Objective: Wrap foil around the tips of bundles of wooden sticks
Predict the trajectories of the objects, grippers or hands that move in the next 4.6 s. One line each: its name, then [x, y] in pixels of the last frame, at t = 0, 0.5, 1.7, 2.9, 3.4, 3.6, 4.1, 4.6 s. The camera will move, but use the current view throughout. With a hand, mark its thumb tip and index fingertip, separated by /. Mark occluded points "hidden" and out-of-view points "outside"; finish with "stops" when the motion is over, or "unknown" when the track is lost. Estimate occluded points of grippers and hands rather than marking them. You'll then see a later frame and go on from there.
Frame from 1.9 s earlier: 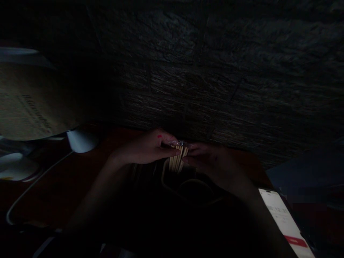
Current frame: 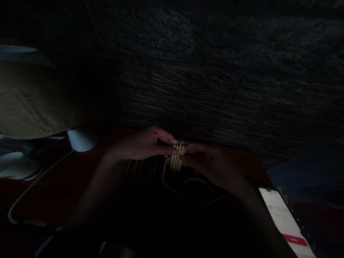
right hand: [183, 157]/[178, 156] [184, 158]/[180, 156] [184, 156]/[180, 156] [179, 159]/[175, 152] [180, 156]/[174, 150] [180, 156]/[173, 149] [179, 157]/[176, 151] [181, 157]/[179, 152]

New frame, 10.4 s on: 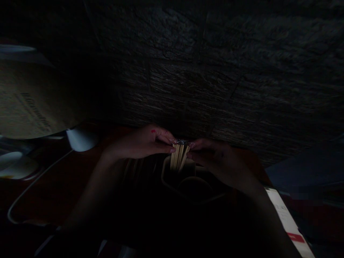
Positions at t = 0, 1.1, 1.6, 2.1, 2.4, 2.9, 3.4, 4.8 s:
left hand: [174, 151]/[178, 149] [182, 150]/[186, 145] stops
right hand: [191, 154]/[187, 151] [189, 153]/[182, 149] [194, 150]/[190, 146] [194, 151]/[188, 148] [195, 151]/[190, 148] [195, 151]/[191, 147] [189, 155]/[184, 152] [184, 159]/[183, 151]

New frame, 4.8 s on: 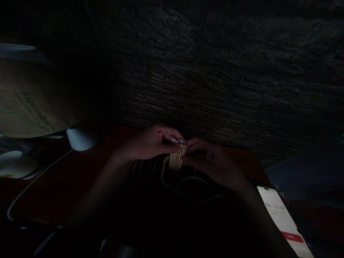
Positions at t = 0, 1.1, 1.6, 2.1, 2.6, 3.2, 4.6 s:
right hand: [184, 159]/[183, 151] [184, 154]/[183, 151] [184, 155]/[183, 151] [183, 156]/[183, 148] [183, 156]/[184, 147] [187, 152]/[183, 145] [185, 150]/[181, 148]

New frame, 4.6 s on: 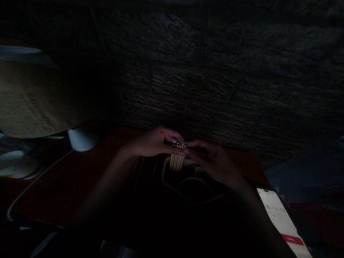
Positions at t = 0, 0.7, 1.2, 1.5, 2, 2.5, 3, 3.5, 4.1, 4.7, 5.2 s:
left hand: [185, 154]/[189, 149] [176, 153]/[183, 139] [176, 151]/[182, 139] [178, 151]/[184, 141] [179, 151]/[183, 142] [182, 152]/[185, 144] stops
right hand: [186, 151]/[182, 149] [185, 159]/[182, 151] [183, 159]/[179, 154] [183, 158]/[179, 155] [183, 156]/[180, 155] [182, 157]/[182, 153] [185, 157]/[192, 146] [188, 154]/[185, 150] [189, 153]/[184, 148] [186, 156]/[191, 135] [187, 159]/[189, 135]

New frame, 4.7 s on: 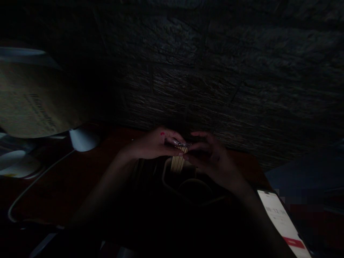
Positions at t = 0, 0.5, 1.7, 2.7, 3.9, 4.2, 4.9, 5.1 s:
left hand: [184, 155]/[188, 148] [184, 154]/[188, 147] [183, 154]/[188, 148] [181, 145]/[182, 130] [176, 154]/[183, 140] [176, 153]/[182, 139] [181, 156]/[186, 143] [182, 154]/[186, 144]
right hand: [186, 157]/[191, 136] [188, 160]/[189, 137] [186, 160]/[186, 145] [188, 162]/[189, 139] [183, 159]/[184, 140] stops

